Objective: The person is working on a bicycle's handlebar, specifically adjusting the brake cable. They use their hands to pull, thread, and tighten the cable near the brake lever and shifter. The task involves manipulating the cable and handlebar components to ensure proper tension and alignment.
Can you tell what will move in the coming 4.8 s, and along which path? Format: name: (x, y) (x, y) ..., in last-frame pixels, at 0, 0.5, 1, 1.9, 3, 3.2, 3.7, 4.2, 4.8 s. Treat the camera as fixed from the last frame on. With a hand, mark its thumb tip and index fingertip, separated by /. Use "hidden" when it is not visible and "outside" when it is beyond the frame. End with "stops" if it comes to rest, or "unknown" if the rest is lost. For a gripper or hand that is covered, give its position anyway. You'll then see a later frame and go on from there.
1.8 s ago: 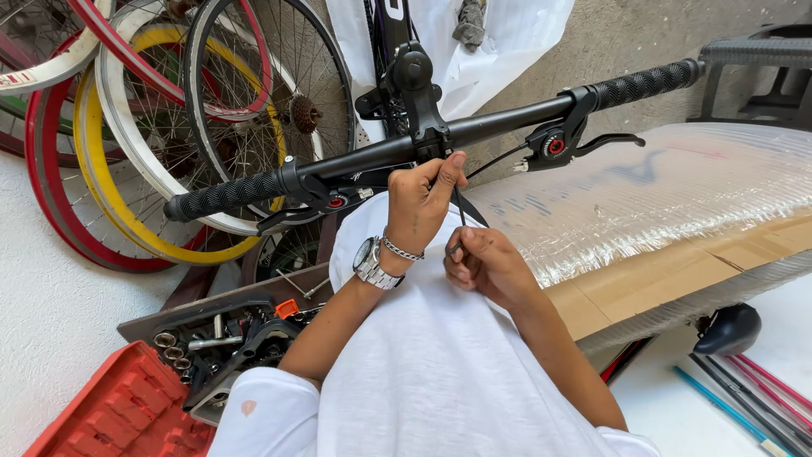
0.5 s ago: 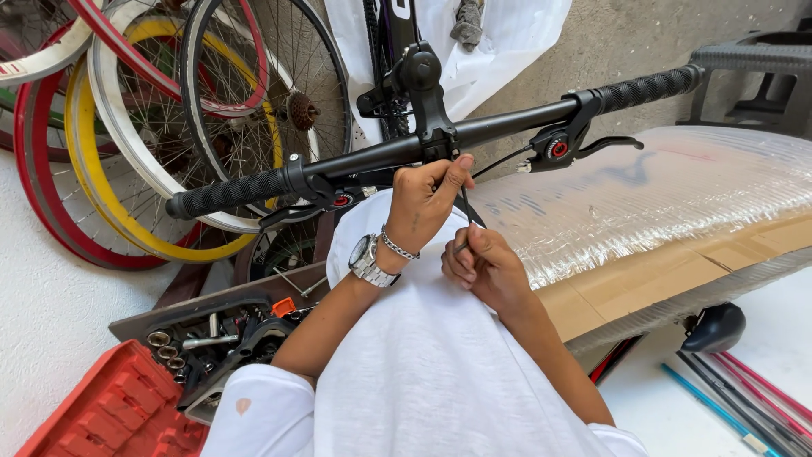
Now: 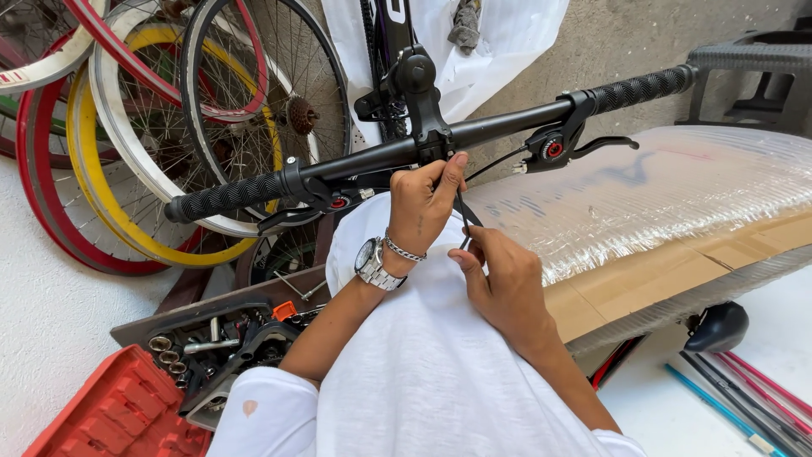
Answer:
black Allen key: (462, 209) (461, 204) (461, 207) (491, 214) (461, 214) (460, 208) (443, 207) (445, 231) (442, 213)
small metal bolt: hidden hidden hidden (424, 215) (433, 198) (428, 199) hidden hidden hidden
left hand: (462, 158)/(461, 195) (459, 153)/(458, 193) (462, 154)/(464, 193) (409, 193)/(443, 192) (408, 204)/(426, 194) (419, 201)/(426, 189) (407, 179)/(418, 177) (437, 179)/(410, 186) (414, 168)/(405, 176)
right hand: (453, 250)/(466, 230) (480, 224)/(482, 239) (470, 227)/(459, 263) (498, 235)/(487, 222) (451, 204)/(442, 200) (438, 203)/(430, 202) (438, 197)/(428, 184) (430, 204)/(428, 207) (438, 193)/(438, 203)

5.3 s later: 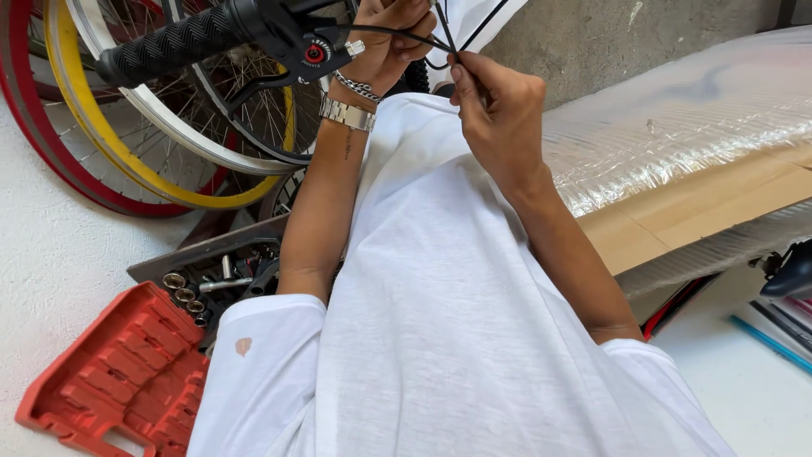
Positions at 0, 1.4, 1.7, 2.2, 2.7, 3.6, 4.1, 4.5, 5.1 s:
black Allen key: (450, 41) (437, 52) (438, 72) (443, 67) (443, 66) (442, 65) (434, 65) (440, 64) (439, 70)
left hand: (426, 5)/(395, 22) outside/(431, 10) (422, 7)/(415, 14) outside/(418, 13) outside (427, 9)/(435, 19) (421, 18)/(436, 20) (428, 20)/(440, 25) (436, 6)/(443, 11)
right hand: (456, 68)/(448, 72) (460, 77)/(461, 60) (448, 126)/(481, 112) (453, 130)/(432, 147) (443, 80)/(453, 105) (440, 93)/(436, 137) (436, 111)/(443, 96) (471, 86)/(448, 101) (451, 84)/(446, 117)

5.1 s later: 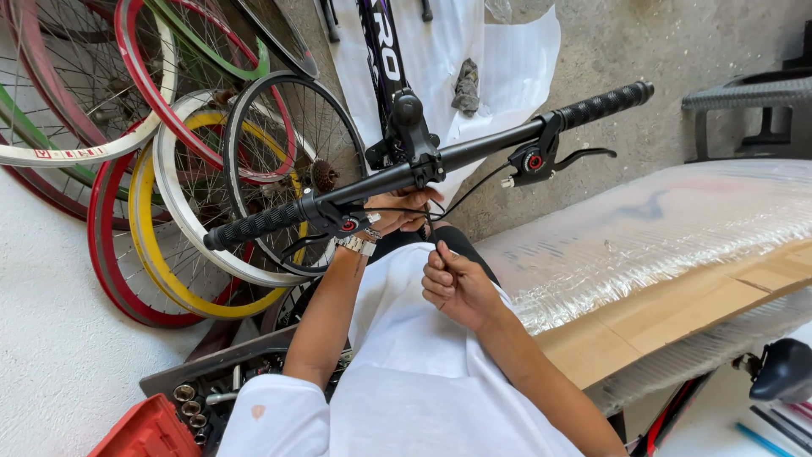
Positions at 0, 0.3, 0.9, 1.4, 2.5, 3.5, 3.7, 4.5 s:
right hand: (441, 240)/(439, 264) (454, 270)/(461, 236) (449, 269)/(445, 256) (437, 252)/(420, 269) (431, 242)/(413, 240) (450, 258)/(455, 257) (458, 244)/(451, 256) (461, 253)/(447, 245)

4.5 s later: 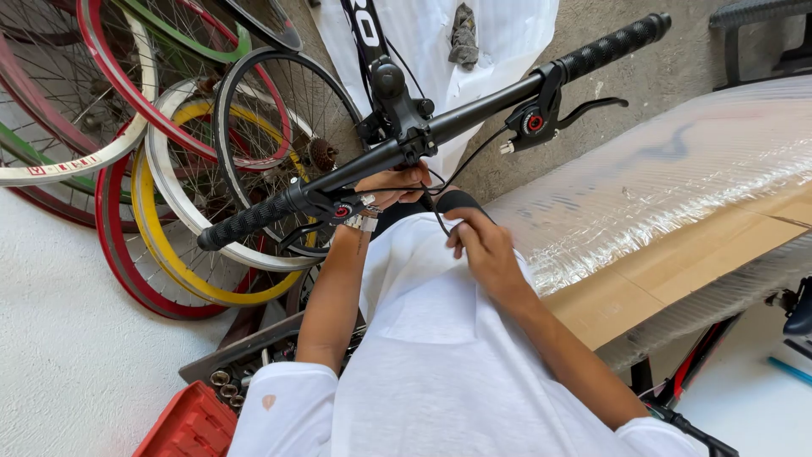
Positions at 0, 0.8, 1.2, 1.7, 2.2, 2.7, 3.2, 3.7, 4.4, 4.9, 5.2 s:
black Allen key: (435, 209) (435, 200) (431, 205) (429, 208) (434, 206) (432, 209) (430, 203) (442, 192) (445, 182) stops
black bicycle handlebar: (416, 141) (416, 141) (416, 141) (416, 141) (416, 141) (416, 141) (416, 141) (433, 135) stops
left hand: (422, 173)/(433, 183) (425, 169)/(431, 173) (423, 167)/(429, 171) (424, 163)/(423, 174) (422, 171)/(430, 174) (423, 169)/(429, 170) (417, 173)/(427, 178) (403, 158)/(404, 164) (397, 201)/(390, 223) (419, 198)/(425, 185) (414, 228)/(415, 222)
right hand: (462, 225)/(447, 218) (449, 234)/(442, 228) (441, 222)/(428, 231) (438, 230)/(433, 234) (436, 240)/(447, 232) (438, 238)/(444, 233) (458, 213)/(446, 236) (466, 208)/(458, 226) (466, 202)/(464, 225) stops

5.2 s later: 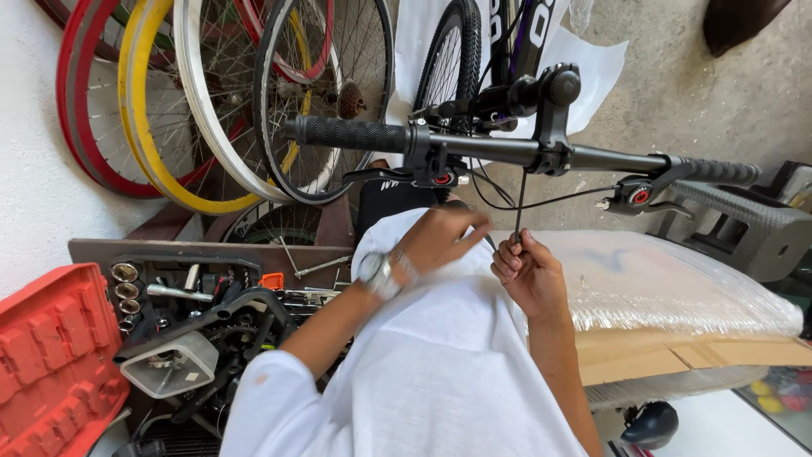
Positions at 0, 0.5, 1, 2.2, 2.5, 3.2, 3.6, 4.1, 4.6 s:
black bicycle handlebar: (548, 155) (551, 155) (529, 151) (500, 143) (491, 142) (538, 155) (541, 160) (526, 146) (516, 149)
left hand: (489, 232)/(490, 226) (365, 130)/(341, 112) (345, 157)/(340, 125) (357, 166)/(333, 155) (357, 157)/(333, 143) (526, 233)/(525, 233) (528, 227)/(512, 248) (386, 191)/(378, 183) (346, 148)/(332, 125)
right hand: (526, 232)/(517, 252) (523, 230)/(512, 248) (522, 230)/(510, 249) (526, 225)/(508, 247) (522, 227)/(508, 249) (506, 233)/(491, 249) (696, 192)/(685, 169) (664, 157)/(639, 164) (667, 176)/(645, 165)

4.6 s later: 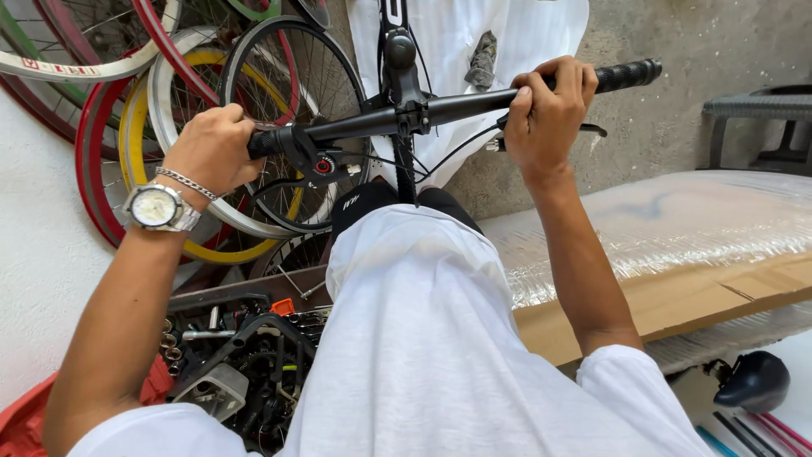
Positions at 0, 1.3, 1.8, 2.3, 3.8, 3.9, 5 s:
left hand: (262, 162)/(241, 146) (271, 155)/(251, 142) (260, 149)/(242, 130) (274, 153)/(242, 131) (421, 169)/(422, 183) (421, 169)/(422, 183) (417, 161)/(418, 187)
right hand: (526, 88)/(515, 86) (603, 69)/(588, 68) (597, 66)/(582, 69) (420, 212)/(427, 203) (424, 210)/(415, 208) (415, 214)/(413, 202) (422, 210)/(415, 202)

